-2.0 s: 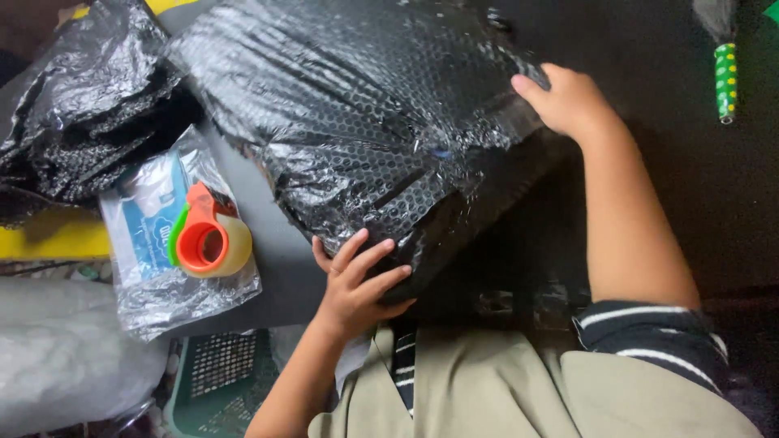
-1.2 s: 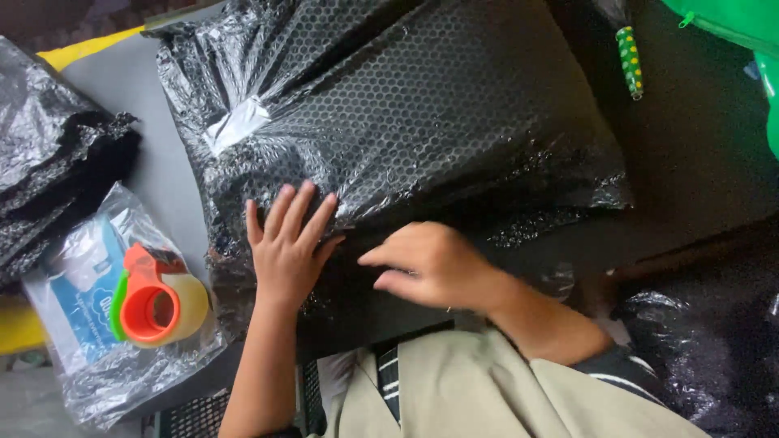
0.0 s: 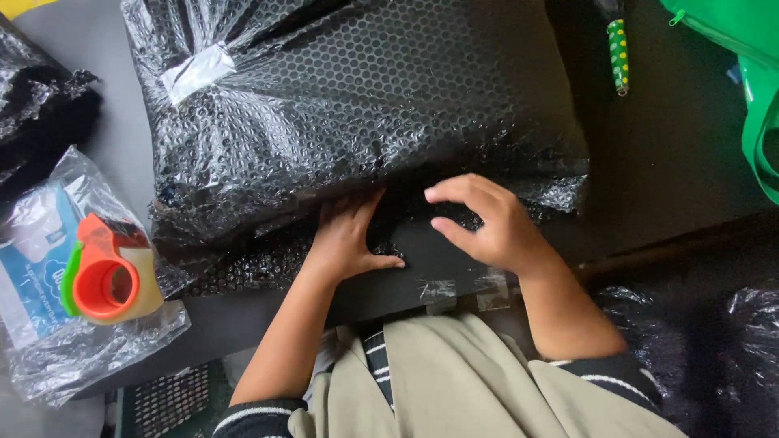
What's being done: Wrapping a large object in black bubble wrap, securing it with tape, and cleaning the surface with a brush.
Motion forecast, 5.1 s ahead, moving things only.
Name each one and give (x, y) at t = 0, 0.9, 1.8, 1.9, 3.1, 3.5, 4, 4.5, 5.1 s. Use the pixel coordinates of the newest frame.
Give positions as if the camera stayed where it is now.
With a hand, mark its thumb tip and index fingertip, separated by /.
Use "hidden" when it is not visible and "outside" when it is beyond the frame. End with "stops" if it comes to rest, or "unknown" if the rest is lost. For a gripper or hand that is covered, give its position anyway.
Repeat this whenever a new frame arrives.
black bubble-wrapped package: (359, 112) (361, 95) (364, 99) (361, 101) (363, 108) (364, 111) (344, 119) (354, 114) (355, 99)
clear tape strip: hidden hidden hidden hidden hidden (530, 271) (527, 274) (493, 301) (335, 198)
left hand: (400, 265)/(385, 185) (365, 187)/(366, 185) (360, 181)/(352, 166) (356, 176)/(353, 167) (419, 204)/(395, 164) (430, 199)/(394, 152) (422, 199)/(388, 153) (409, 197)/(392, 154) (412, 183)/(397, 152)
right hand: (429, 221)/(427, 192) (410, 211)/(411, 195) (373, 161)/(378, 163) (375, 160)/(380, 163) (406, 156)/(420, 152) (610, 220)/(626, 223) (535, 296)/(535, 292) (528, 307)/(528, 310) (351, 171)/(346, 172)

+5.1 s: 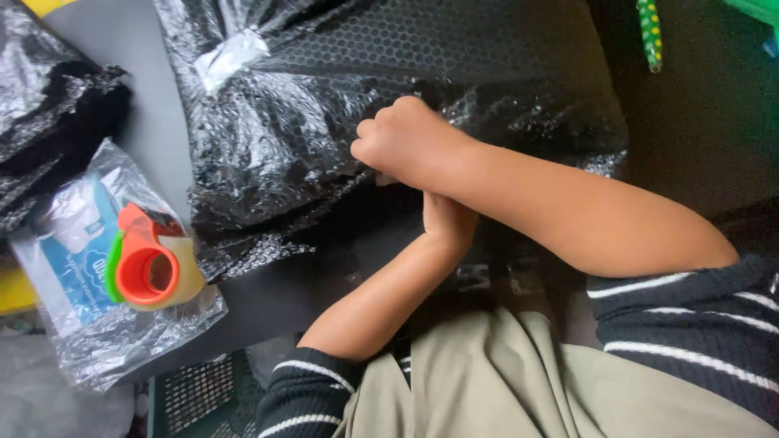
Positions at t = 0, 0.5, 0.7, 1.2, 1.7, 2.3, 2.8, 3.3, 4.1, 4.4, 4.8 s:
black bubble-wrapped package: (396, 79) (390, 77) (388, 78) (398, 73) (400, 78) (422, 67) (424, 66) (425, 59) (417, 55) stops
clear tape strip: (382, 178) (380, 176) (379, 176) (404, 140) (404, 140) hidden hidden hidden hidden hidden hidden
left hand: (451, 164)/(436, 133) (468, 174)/(452, 143) (473, 180)/(454, 149) (462, 238)/(447, 199) (256, 194)/(207, 161) (280, 237)/(257, 197) (261, 266)/(252, 245) (322, 251)/(294, 235) (335, 215)/(343, 207) (319, 214)/(323, 203) (322, 205)/(313, 200)
right hand: (389, 153)/(387, 154) (370, 149)/(379, 157) (390, 165)/(381, 157) (408, 176)/(401, 138) (485, 149)/(490, 132) (449, 127)/(445, 99) (436, 141)/(438, 118) (358, 248)/(317, 207) (351, 226)/(361, 227) (319, 219)/(326, 218) (306, 188)/(307, 193)

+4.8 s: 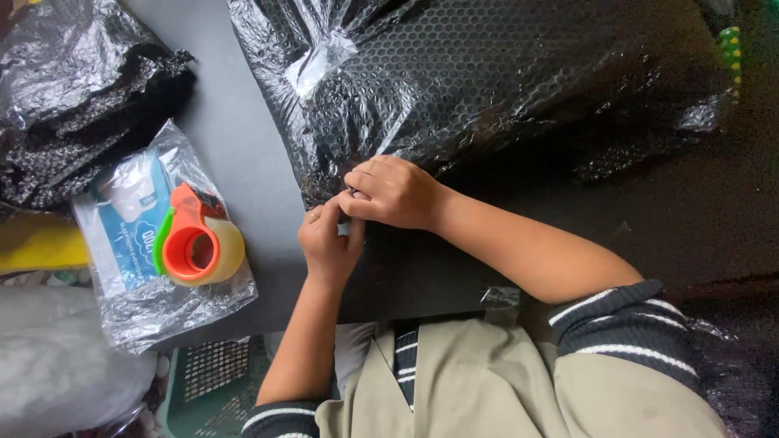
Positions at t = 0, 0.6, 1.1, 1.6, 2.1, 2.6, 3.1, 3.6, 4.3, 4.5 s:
black bubble-wrapped package: (477, 71) (474, 69) (468, 70) (451, 86) (439, 94) (438, 88) (448, 80) (445, 70) (454, 65) (459, 64)
clear tape strip: (558, 301) (558, 301) (558, 301) (558, 301) (559, 302) (452, 314) (347, 195) (339, 182) (351, 189) (353, 189)
left hand: (358, 207)/(350, 202) (341, 181)/(332, 176) (331, 179)/(334, 178) (324, 172)/(350, 173) (328, 172)/(350, 173) (329, 178)/(350, 176) (330, 178)/(327, 174) (332, 178)/(330, 179) (331, 180)/(332, 180) (332, 186)/(330, 181)
right hand: (347, 192)/(347, 196) (339, 170)/(345, 167) (587, 165)/(595, 171) (577, 317)/(580, 311) (564, 311)/(573, 314) (469, 322)/(475, 335) (365, 190)/(347, 175) (337, 200)/(340, 181) (367, 196)/(361, 178) (368, 195)/(360, 178)

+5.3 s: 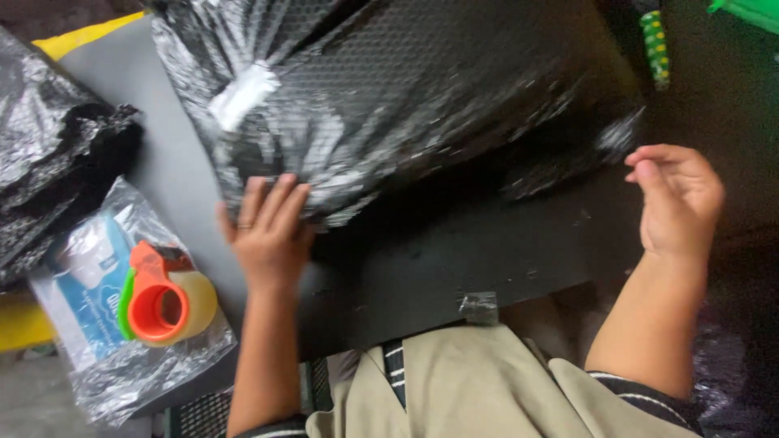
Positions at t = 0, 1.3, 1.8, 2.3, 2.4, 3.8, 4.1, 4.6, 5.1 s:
black bubble-wrapped package: (396, 85) (349, 106) (351, 98) (364, 103) (361, 100) (354, 102) (353, 101) (350, 103) (354, 109)
left hand: (304, 220)/(301, 188) (461, 272)/(465, 270) (488, 242)/(485, 242) (477, 222)/(483, 221) (474, 217)/(480, 213) (417, 228)/(426, 220) (429, 237)/(435, 233) (424, 233)/(429, 226) (424, 233)/(402, 225)
right hand: (638, 162)/(644, 154) (494, 279)/(482, 240) (480, 245)/(476, 239) (504, 209)/(502, 218) (503, 195)/(505, 203) (495, 193)/(498, 196) stops

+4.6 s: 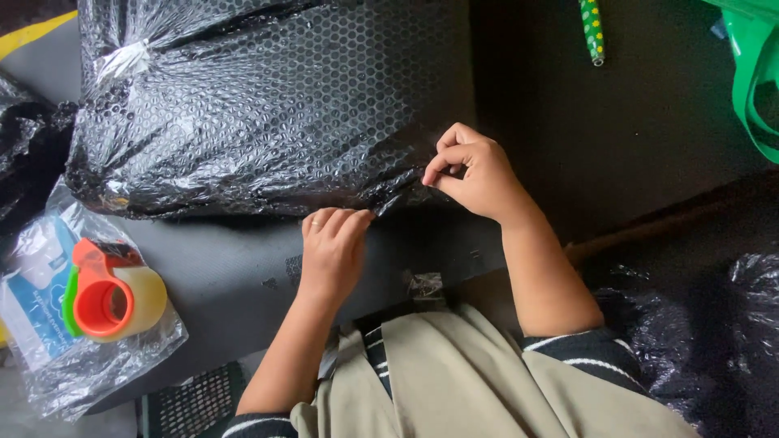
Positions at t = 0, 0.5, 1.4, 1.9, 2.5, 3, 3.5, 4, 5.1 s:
black bubble-wrapped package: (275, 91) (278, 97) (276, 116) (270, 114) (273, 114) (279, 102) (278, 96) (275, 94) (294, 82)
feather duster with green dotted handle: (589, 6) (589, 6) (589, 6) (589, 6) (589, 6) (589, 6) (589, 6) (589, 6) outside
clear tape strip: (424, 287) (424, 287) (435, 285) (436, 290) (415, 249) (394, 208) (391, 192) (395, 188) (447, 155)
left hand: (363, 220)/(368, 213) (361, 220)/(339, 213) (431, 275)/(434, 275) (426, 289)/(430, 294) (406, 309)/(419, 314) (384, 196)/(383, 193) (378, 186)/(382, 185) (392, 204)/(394, 180) (92, 144)/(61, 135)
right hand: (430, 178)/(429, 181) (430, 177)/(432, 178) (423, 175)/(427, 176) (425, 177)/(427, 176) (426, 177)/(426, 177) (429, 175)/(430, 177) (428, 175)/(430, 177) (430, 176)/(431, 178) (576, 20)/outside

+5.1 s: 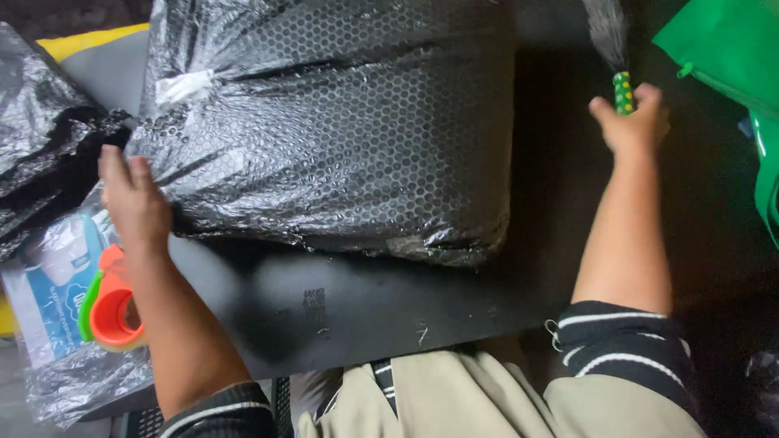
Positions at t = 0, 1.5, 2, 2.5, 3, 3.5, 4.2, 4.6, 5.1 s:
black bubble-wrapped package: (331, 122) (351, 130) stops
feather duster with green dotted handle: (611, 36) (309, 82) (318, 95) (411, 139) (427, 168) (420, 163) (500, 53) (464, 156) (442, 109)
left hand: (134, 160)/(106, 146) (256, 276)/(226, 236) (257, 281)/(225, 235) (176, 181)/(168, 147) (253, 157)/(246, 131) (251, 186)/(244, 129) (199, 270)/(209, 217) (233, 254)/(209, 213) (230, 258)/(208, 217)
right hand: (603, 100)/(646, 84) (460, 99)/(456, 75) (462, 102)/(455, 80) (566, 104)/(557, 89) (595, 120)/(578, 106) (581, 111)/(566, 99) (638, 103)/(631, 93) (630, 128)/(617, 118) (610, 111)/(601, 99)

